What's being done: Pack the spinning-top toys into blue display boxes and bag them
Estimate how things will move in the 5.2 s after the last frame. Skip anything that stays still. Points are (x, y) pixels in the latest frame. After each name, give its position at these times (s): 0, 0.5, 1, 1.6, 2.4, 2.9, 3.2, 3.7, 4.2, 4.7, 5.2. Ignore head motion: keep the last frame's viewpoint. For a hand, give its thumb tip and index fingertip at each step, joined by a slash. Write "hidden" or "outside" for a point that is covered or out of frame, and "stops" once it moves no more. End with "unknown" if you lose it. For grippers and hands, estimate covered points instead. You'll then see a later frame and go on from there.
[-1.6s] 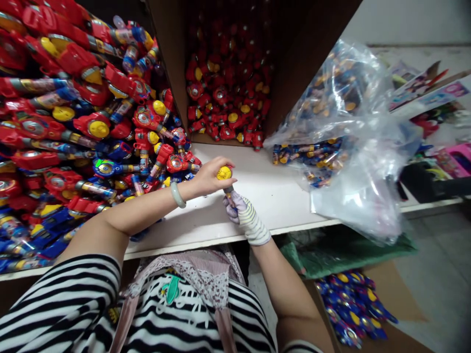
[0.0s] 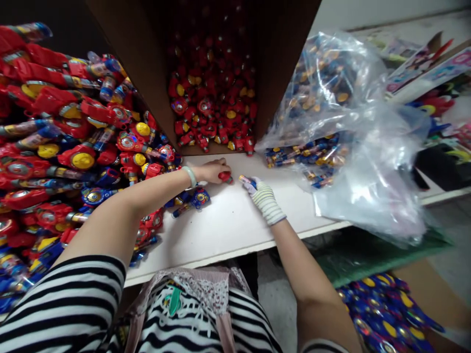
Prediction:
red spinning-top launcher body: (224, 176) (225, 188) (219, 198) outside hidden hidden hidden hidden hidden hidden hidden
blue toy handle: (248, 184) (242, 198) (236, 207) (39, 15) hidden hidden hidden hidden hidden hidden hidden
red spinning-top launcher body: hidden hidden hidden hidden hidden (240, 162) (239, 168) (220, 175) (221, 183) (215, 185) outside
blue toy handle: hidden hidden hidden hidden (269, 189) (266, 188) (261, 198) (236, 199) (238, 207) (230, 211) hidden
left hand: (222, 179)/(229, 175) (224, 194)/(235, 186) (218, 200)/(229, 193) (43, 37)/outside (244, 145)/(241, 133) (239, 171)/(243, 159) (245, 173)/(240, 162) (230, 172)/(219, 165) (233, 185)/(227, 174) (226, 189)/(223, 173) outside
right hand: (243, 183)/(245, 182) (237, 201)/(239, 193) (226, 206)/(229, 206) (283, 170)/(277, 160) (271, 192)/(268, 186) (266, 189)/(266, 185) (256, 198)/(255, 192) (230, 200)/(232, 194) (230, 206)/(233, 205) (221, 205)/(220, 216) (231, 202)/(229, 197)

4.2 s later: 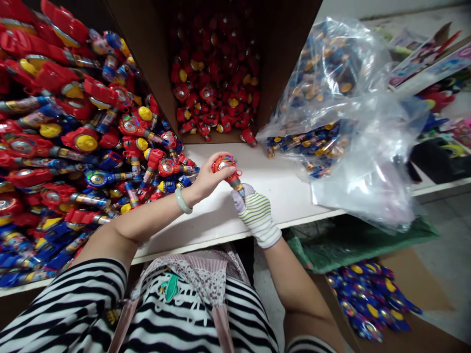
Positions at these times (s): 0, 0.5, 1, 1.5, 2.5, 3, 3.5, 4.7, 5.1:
red spinning-top launcher body: (224, 166) (219, 167) outside hidden hidden hidden hidden hidden hidden
red spinning-top launcher body: (249, 137) (249, 137) (249, 137) (249, 137) (226, 175) (219, 179) (219, 185) outside hidden
blue toy handle: hidden hidden hidden (278, 159) (258, 186) (243, 194) (230, 210) outside hidden
left hand: (237, 168)/(231, 158) (230, 170)/(226, 156) outside (239, 127)/(238, 132) (232, 177)/(229, 169) (223, 173)/(223, 172) (222, 183)/(224, 181) outside (145, 50)/(145, 38)
right hand: (232, 189)/(235, 190) (224, 188)/(222, 199) (233, 187)/(231, 183) (271, 162)/(273, 156) (254, 188)/(261, 182) (237, 196)/(239, 188) (232, 199)/(224, 209) (234, 193)/(233, 186) (254, 185)/(252, 182)

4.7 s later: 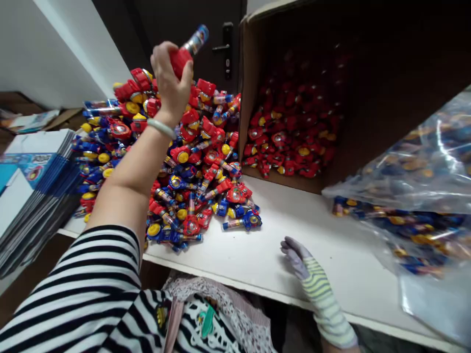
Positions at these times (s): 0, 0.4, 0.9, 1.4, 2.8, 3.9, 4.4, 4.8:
red spinning-top launcher body: hidden hidden hidden (293, 186) (273, 227) (143, 51) hidden hidden
blue toy handle: hidden hidden (337, 208) (334, 222) (279, 258) (175, 52) hidden hidden
left hand: (199, 72)/(186, 61) (258, 115)/(259, 107) (291, 176)/(298, 168) (297, 178)/(297, 184) (283, 221)/(280, 218) (156, 55)/(146, 35) (264, 147)/(263, 141) (274, 180)/(274, 167)
right hand: (288, 248)/(284, 238) (313, 249)/(307, 242) (333, 209)/(337, 207) (331, 228)/(333, 219) (285, 245)/(264, 256) (289, 229)/(282, 216) (306, 241)/(300, 238) (350, 214)/(345, 209)

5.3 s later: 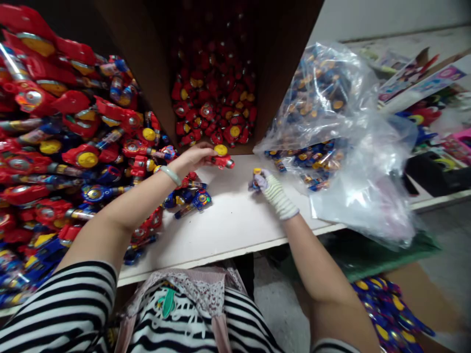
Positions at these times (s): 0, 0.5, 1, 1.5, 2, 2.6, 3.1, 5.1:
red spinning-top launcher body: (221, 157) (209, 187) (208, 197) (205, 189) outside hidden hidden hidden
blue toy handle: (257, 179) (233, 204) (223, 220) (219, 210) outside hidden hidden hidden
left hand: (217, 154)/(214, 149) (221, 191)/(215, 181) (216, 203)/(216, 193) (212, 198)/(210, 187) outside (213, 138)/(221, 131) (219, 142)/(218, 142) unknown
right hand: (251, 173)/(249, 173) (226, 205)/(228, 194) (220, 210)/(214, 218) (212, 212)/(217, 215) (226, 191)/(226, 178) (270, 185)/(269, 181) (261, 174)/(263, 169) (205, 202)/(207, 188)

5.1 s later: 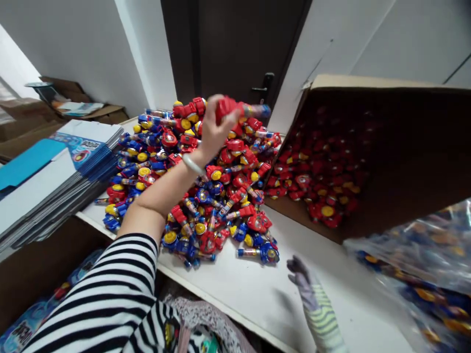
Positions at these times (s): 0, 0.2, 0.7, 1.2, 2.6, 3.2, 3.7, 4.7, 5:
striped work glove: hidden hidden (298, 313) (297, 341) (273, 269) outside hidden hidden hidden
clear plastic bag of blue handles: (427, 270) (427, 270) (427, 270) (427, 270) (427, 270) (427, 270) (427, 270) (449, 261) (457, 259)
roll of clear tape: hidden hidden hidden hidden hidden hidden hidden (445, 203) outside
right hand: (291, 270)/(287, 254) (262, 276)/(259, 266) (335, 290)/(290, 255) (327, 309)/(303, 274) (285, 340)/(267, 313) outside unknown

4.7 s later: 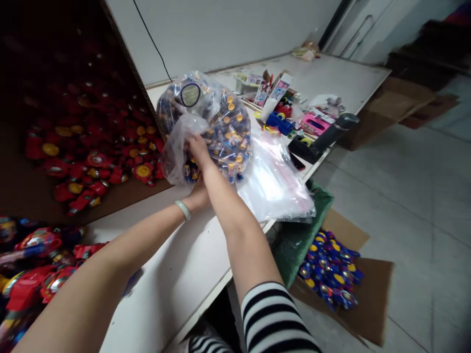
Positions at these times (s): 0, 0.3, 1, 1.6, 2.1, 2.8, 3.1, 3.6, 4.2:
clear plastic bag of blue handles: (206, 133) (207, 132) (212, 131) (208, 132) (205, 135) (195, 148) stops
roll of clear tape: (190, 95) (202, 95) (198, 97) (194, 100) (185, 94) stops
blue spinning-top toy: hidden hidden hidden (97, 288) (97, 288) (99, 288) (92, 304) (84, 311) (84, 311)

